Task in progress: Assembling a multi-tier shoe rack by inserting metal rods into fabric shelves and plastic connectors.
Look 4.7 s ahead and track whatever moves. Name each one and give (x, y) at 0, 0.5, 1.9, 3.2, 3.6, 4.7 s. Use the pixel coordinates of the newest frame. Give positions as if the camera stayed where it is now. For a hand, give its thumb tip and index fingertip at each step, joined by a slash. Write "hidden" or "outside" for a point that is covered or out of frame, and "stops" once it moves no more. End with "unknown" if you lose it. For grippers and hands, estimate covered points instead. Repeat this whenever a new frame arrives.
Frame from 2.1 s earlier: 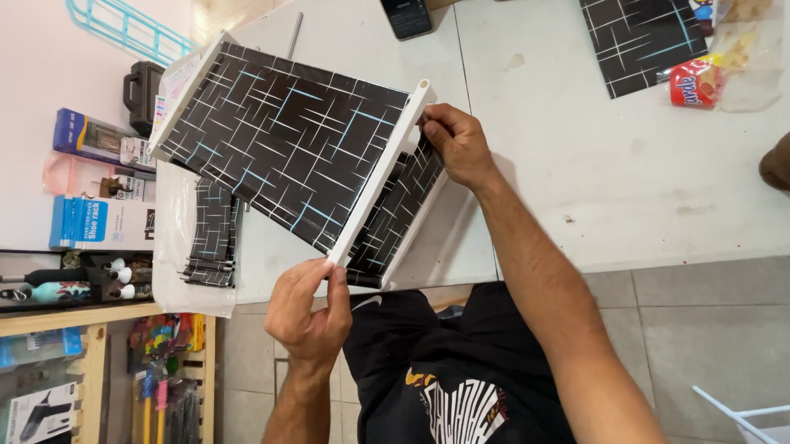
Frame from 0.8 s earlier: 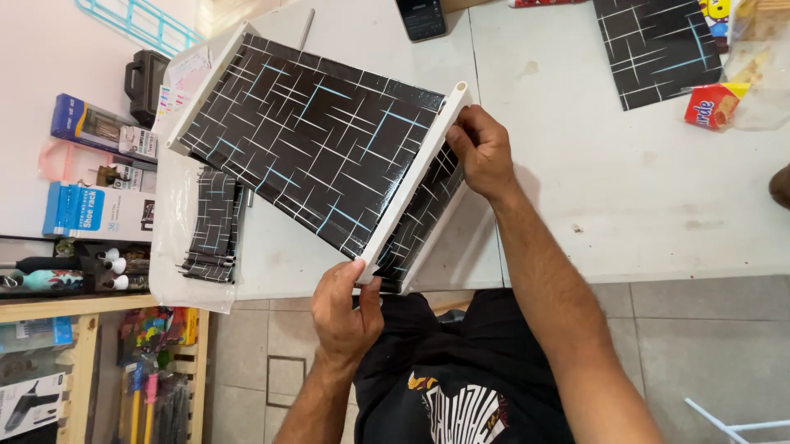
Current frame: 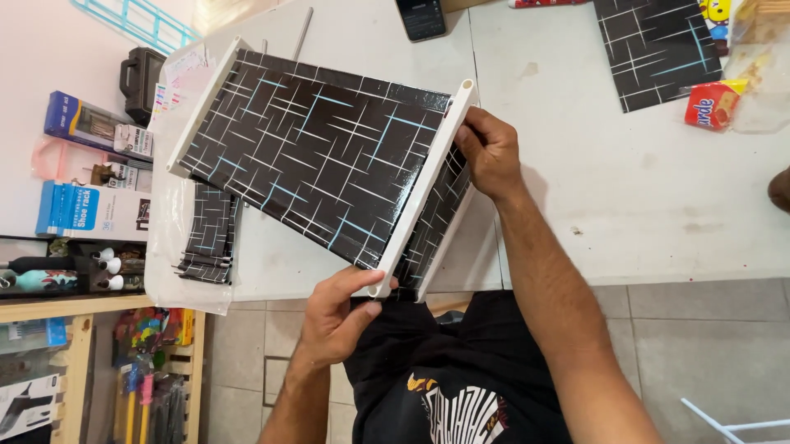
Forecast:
black patterned shoe rack with white connectors: (327, 158) (322, 168) (345, 187) (350, 184) (355, 189) (332, 153)
left hand: (379, 304)/(382, 272) (385, 308)/(382, 285) (465, 92)/(450, 110) (454, 98)/(461, 107) (455, 95)/(459, 116) (385, 286)/(388, 248)
right hand: (459, 129)/(445, 110) (458, 130)/(445, 120) (456, 118)/(447, 126) (460, 111)/(447, 121) (460, 111)/(445, 113) (361, 290)/(381, 270)

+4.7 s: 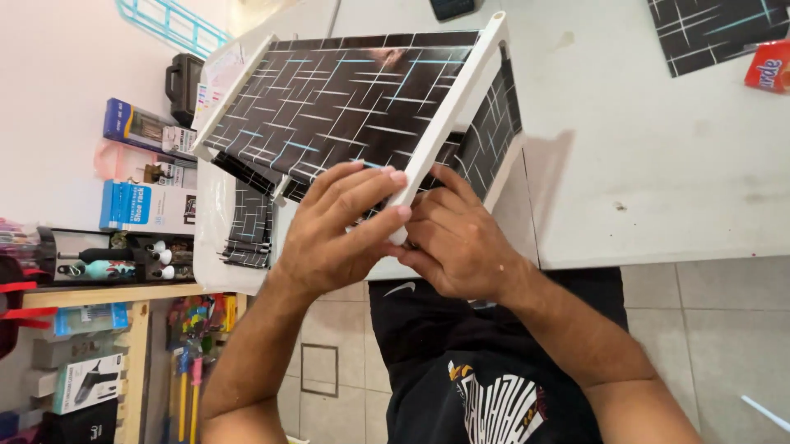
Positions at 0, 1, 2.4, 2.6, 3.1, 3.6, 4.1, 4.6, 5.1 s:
black patterned shoe rack with white connectors: (358, 123) (330, 129) outside outside (436, 6) outside outside outside (245, 27)
left hand: (411, 253)/(414, 215) (412, 251)/(420, 232) (197, 154)/(205, 146) (207, 153)/(214, 149) (177, 128)/(199, 139) outside outside (28, 41)/outside outside
right hand: (388, 258)/(408, 241) (412, 265)/(422, 231) outside unknown

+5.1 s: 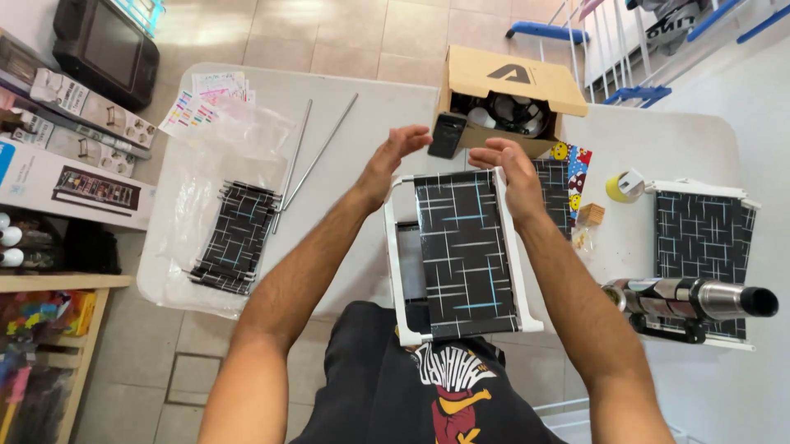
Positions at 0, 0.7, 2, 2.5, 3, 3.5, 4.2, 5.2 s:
black patterned shoe rack with white connectors: (459, 257) (459, 256) (449, 236) (431, 182) (429, 208) (431, 249) (427, 239) (438, 239)
left hand: (392, 128)/(427, 126) (377, 213)/(379, 173) (333, 263)/(317, 227) (281, 263)/(276, 206) (387, 255)/(389, 229) (371, 313)/(386, 295) (379, 124)/(396, 119) (400, 270)/(369, 214)
right hand: (512, 149)/(491, 139) (573, 200)/(546, 174) (497, 288)/(502, 246) (525, 263)/(520, 257) (470, 281)/(466, 278) (521, 271)/(510, 241) (509, 152)/(479, 135) (528, 283)/(515, 219)

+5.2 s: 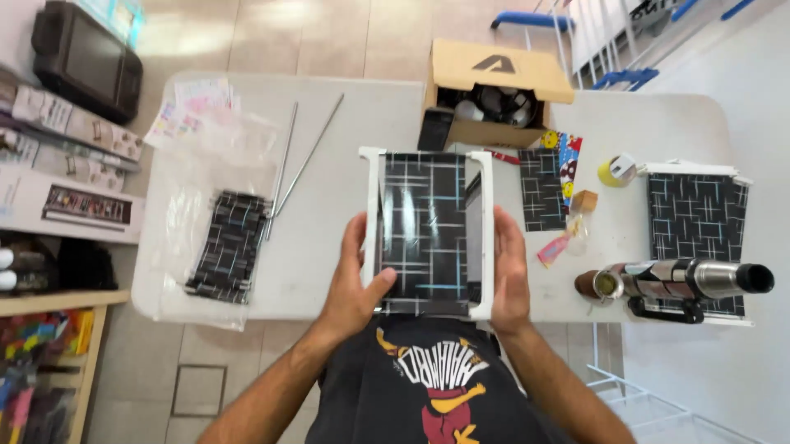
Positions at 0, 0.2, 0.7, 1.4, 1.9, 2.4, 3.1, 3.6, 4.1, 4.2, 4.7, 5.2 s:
black patterned shoe rack with white connectors: (426, 234) (390, 247) (411, 243) (419, 244) stops
black patterned fabric panel with rods: (230, 245) (230, 245) (230, 245) (230, 245) (215, 236) (202, 234) (279, 258) (272, 309) (290, 266) (312, 242) (324, 225) (324, 223)
left hand: (390, 268)/(356, 212) (319, 261)/(316, 240) (311, 248)/(315, 243) (226, 288)/(222, 288) (219, 273)/(215, 281) (192, 261)/(192, 258) (234, 263)/(227, 209) (210, 265)/(229, 223) (248, 203)/(270, 183) (274, 177)/(293, 159) (311, 163)/(327, 154) (314, 162)/(329, 153)
right hand: (518, 273)/(502, 210) (476, 299)/(481, 223) (500, 261)/(515, 247) (554, 300)/(556, 298) (543, 295)/(547, 292) (486, 330)/(490, 326) (384, 244)/(378, 221) (335, 314)/(354, 287) (327, 327)/(370, 317) (334, 311)/(372, 311) (319, 285)/(340, 289) (318, 282)/(339, 287)

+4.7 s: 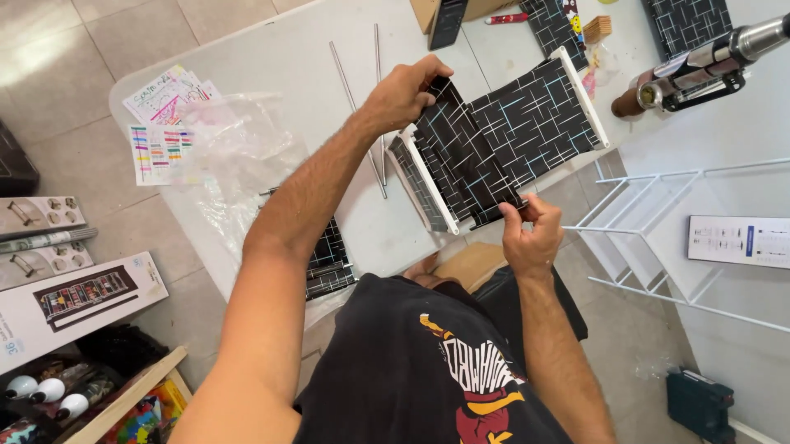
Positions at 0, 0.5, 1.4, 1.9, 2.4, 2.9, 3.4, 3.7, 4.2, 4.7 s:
black patterned fabric panel with rods: (467, 154) (466, 152) (455, 165) (450, 169) (452, 170) (445, 171) stops
left hand: (430, 97)/(448, 77) (431, 94)/(448, 75) (423, 108)/(430, 101) (423, 109)/(432, 100) (423, 110)/(432, 100) (424, 113)/(434, 101) (439, 99)/(435, 109) (433, 101)/(454, 91) stops
right hand: (503, 208)/(528, 200) (501, 206)/(528, 198) (491, 214)/(512, 209) (484, 219)/(503, 217) (483, 222)/(502, 221) (469, 231)/(481, 233) (469, 239)/(480, 229) (474, 233)/(487, 232) stops

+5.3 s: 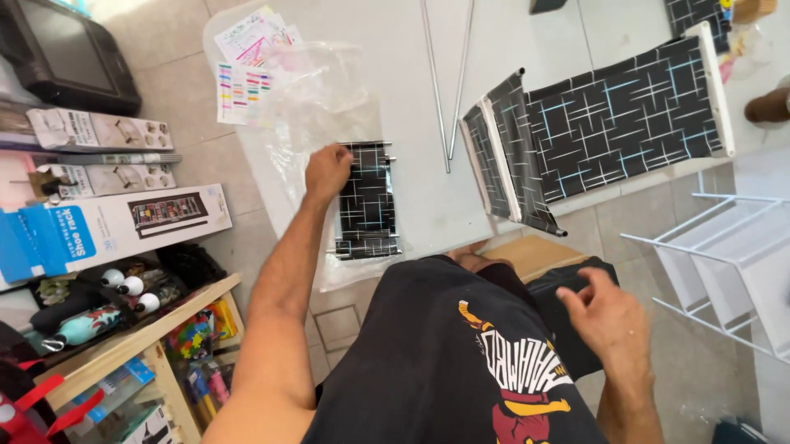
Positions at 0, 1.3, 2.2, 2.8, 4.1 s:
black patterned shoe rack with white connectors: (605, 121) (605, 121) (558, 126) stops
black patterned fabric panel with rods: (523, 150) (523, 150) (501, 69) (600, 93) (600, 93)
black patterned fabric panel with rods: (367, 200) (463, 171) (778, 261) (757, 196) (745, 152)
left hand: (349, 155)/(351, 157) (421, 189)/(416, 129) (754, 289)/(746, 209) (725, 214)/(678, 174) (658, 202)/(628, 198)
right hand: (562, 290)/(581, 275) (640, 264)/(636, 240) (661, 207)/(645, 202) (715, 142)/(683, 103) (717, 77)/(726, 50)

